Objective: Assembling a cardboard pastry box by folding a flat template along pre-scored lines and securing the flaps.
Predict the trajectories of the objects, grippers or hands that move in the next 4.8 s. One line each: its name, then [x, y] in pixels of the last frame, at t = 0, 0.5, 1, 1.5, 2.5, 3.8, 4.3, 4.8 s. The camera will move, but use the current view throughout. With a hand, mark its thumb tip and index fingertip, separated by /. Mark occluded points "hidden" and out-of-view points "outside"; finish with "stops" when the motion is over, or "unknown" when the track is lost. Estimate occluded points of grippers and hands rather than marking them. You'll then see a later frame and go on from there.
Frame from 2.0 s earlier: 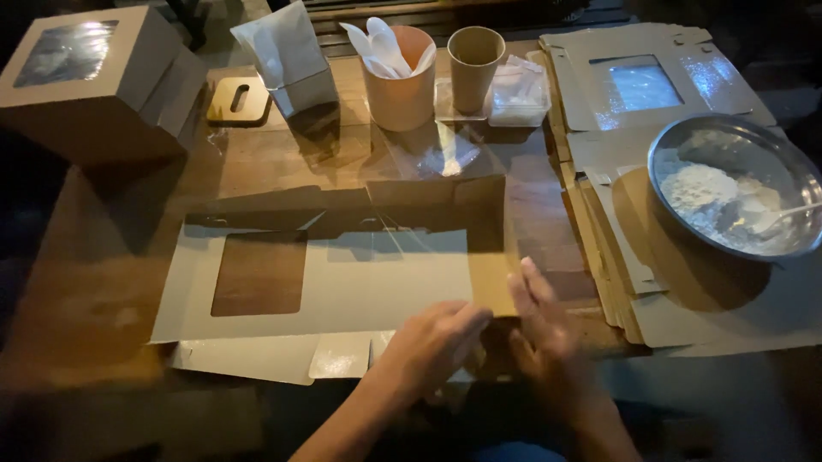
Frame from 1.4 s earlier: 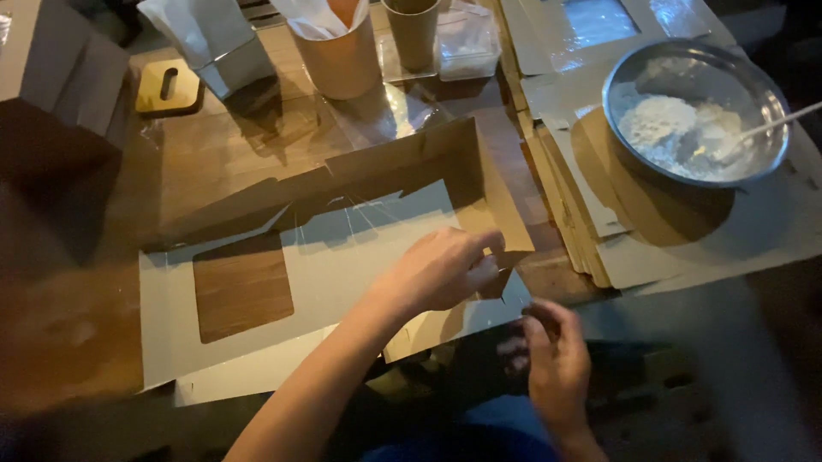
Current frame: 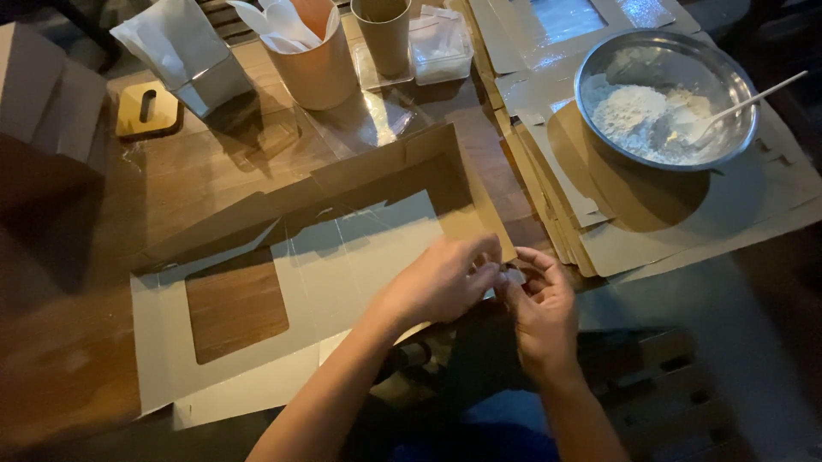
cardboard pastry box with window: [327, 272] [326, 270] [324, 272] [325, 269] [318, 270] [323, 229] [323, 240] [328, 232]
left hand: [495, 267]/[496, 270] [487, 263]/[489, 266] [494, 256]/[483, 269] [488, 260]/[470, 274] [336, 306]/[339, 307] [377, 290]/[390, 297] [386, 288]/[390, 290] [388, 268]/[391, 277]
right hand: [500, 277]/[515, 251] [502, 277]/[511, 250] [503, 274]/[508, 248] [502, 275]/[508, 243] [413, 315]/[401, 316] [390, 322]/[398, 297] [390, 315]/[395, 290] [388, 305]/[395, 278]

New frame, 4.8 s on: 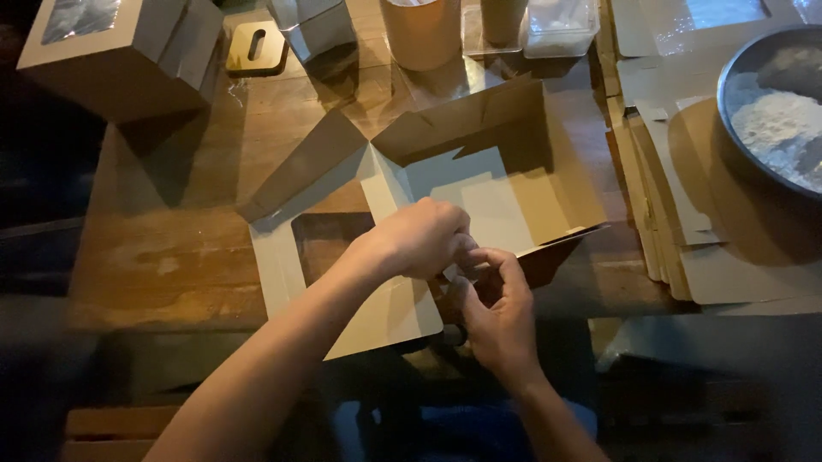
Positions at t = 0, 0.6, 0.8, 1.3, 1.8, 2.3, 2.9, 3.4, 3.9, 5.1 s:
cardboard pastry box with window: [408, 195] [404, 198] [406, 197] [407, 199] [406, 203] [398, 256] [416, 277] [418, 281] [408, 275] [418, 291]
left hand: [460, 244]/[460, 253] [457, 248]/[458, 263] [439, 258]/[450, 270] [437, 259]/[442, 268] [460, 282]/[445, 280] [431, 342]/[411, 340] [510, 148]/[515, 147] [493, 145]/[496, 155] [417, 151]/[411, 163] [503, 148]/[499, 169]
right hand: [454, 280]/[466, 255] [454, 274]/[469, 252] [459, 281]/[464, 254] [451, 271]/[461, 245] [473, 276]/[471, 255] [589, 231]/[589, 210] [545, 172]/[541, 156] [562, 174]/[556, 158] [552, 160]/[544, 155] [524, 164]/[520, 154]

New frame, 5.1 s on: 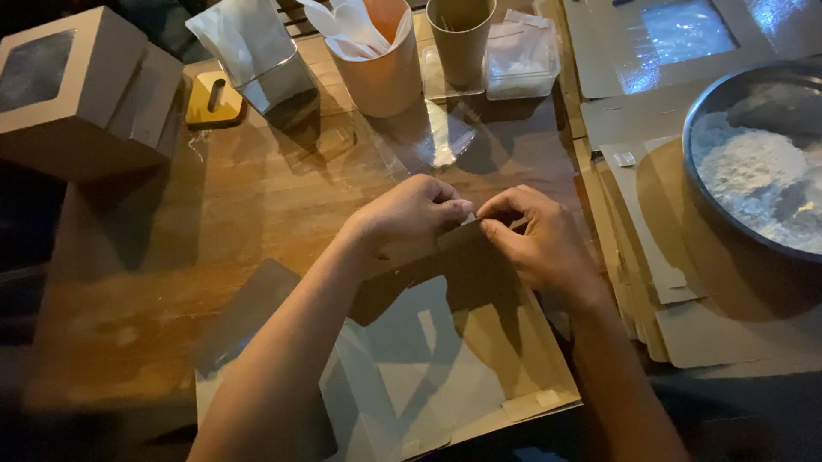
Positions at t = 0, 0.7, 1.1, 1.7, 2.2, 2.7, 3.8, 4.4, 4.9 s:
cardboard pastry box with window: [379, 366] [379, 363] [381, 362] [375, 365] [376, 367] [377, 366] [367, 382] [378, 378] [375, 383]
left hand: [464, 205]/[463, 223] [457, 202]/[459, 220] [466, 208]/[470, 220] [462, 212]/[466, 222] [465, 228]/[470, 236] [464, 233]/[465, 232] [359, 270]/[365, 269] [350, 279]/[362, 274] [347, 270]/[351, 274]
right hand: [484, 224]/[480, 214] [480, 219]/[478, 213] [482, 219]/[477, 212] [477, 223]/[480, 216] [475, 224]/[481, 218] [479, 222]/[476, 189] [380, 285]/[359, 276] [416, 289]/[408, 283] [394, 280]/[389, 277]

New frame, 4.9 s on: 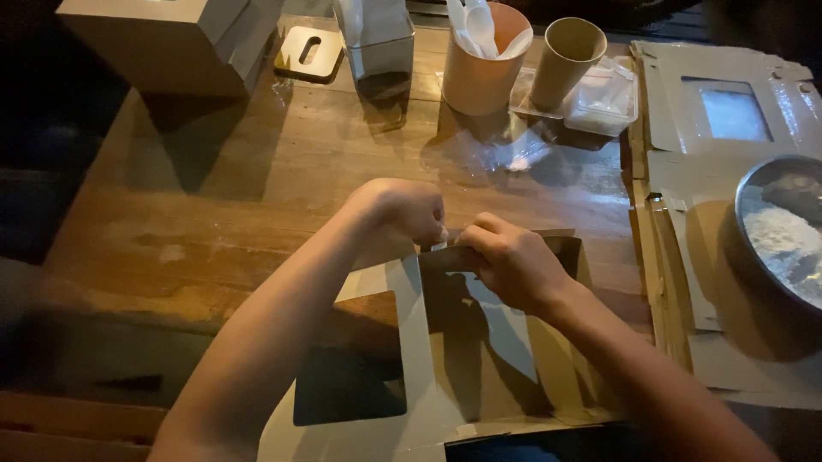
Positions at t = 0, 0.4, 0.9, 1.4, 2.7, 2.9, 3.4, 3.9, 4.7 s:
left hand: [425, 237]/[425, 243] [431, 240]/[429, 247] [437, 236]/[429, 247] [444, 244]/[435, 249] [434, 250]/[428, 245] [437, 251]/[429, 245] [441, 240]/[429, 248] [443, 257]/[434, 254] [430, 253]/[430, 255]
right hand: [466, 257]/[466, 252] [455, 256]/[462, 252] [456, 259]/[456, 252] [457, 264]/[455, 261] [461, 258]/[453, 257] [464, 263]/[454, 260] [458, 259]/[453, 258] [463, 256]/[453, 253] [461, 262]/[446, 255]

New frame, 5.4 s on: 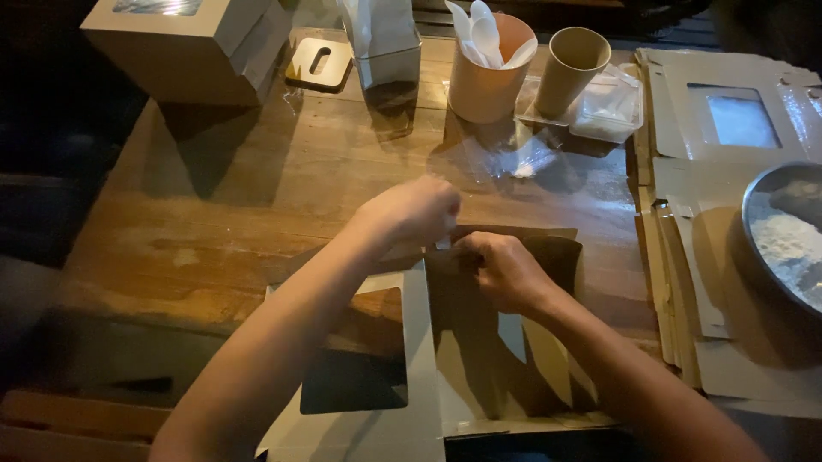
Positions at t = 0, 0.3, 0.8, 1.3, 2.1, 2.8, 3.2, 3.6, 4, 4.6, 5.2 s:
left hand: [447, 228]/[444, 228] [441, 238]/[447, 240] [452, 233]/[450, 237] [445, 243]/[446, 245] [446, 247]/[447, 244] [446, 243]/[448, 243] [447, 244]/[449, 241] [445, 247]/[444, 243] stops
right hand: [471, 265]/[452, 260] [473, 263]/[455, 261] [469, 263]/[458, 262] [476, 263]/[464, 264] [464, 260]/[458, 262] [454, 253]/[461, 266] [453, 249]/[463, 261] [448, 259]/[448, 255] [441, 259]/[445, 270] [455, 258]/[443, 259] [447, 255]/[439, 255]

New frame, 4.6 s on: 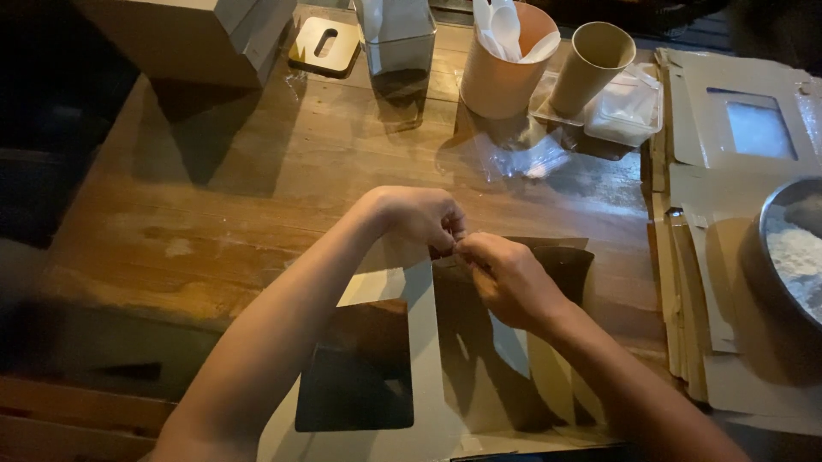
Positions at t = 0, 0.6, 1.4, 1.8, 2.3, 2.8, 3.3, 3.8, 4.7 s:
cardboard pastry box with window: [441, 357] [440, 356] [437, 358] [438, 358] [438, 356] [438, 355] [436, 356] [407, 290] [400, 282]
left hand: [453, 249]/[457, 250] [452, 247]/[454, 249] [451, 251]/[449, 251] [449, 247]/[442, 250] [448, 250]/[442, 253] [451, 249]/[449, 251] [450, 257]/[448, 252] [480, 178]/[496, 166] [465, 269]/[462, 277]
right hand: [468, 261]/[457, 262] [461, 258]/[453, 258] [460, 261]/[457, 261] [462, 259]/[457, 259] [460, 258]/[455, 258] [461, 259]/[459, 257] [461, 256]/[463, 260] [496, 243]/[508, 248] [494, 275]/[501, 241]

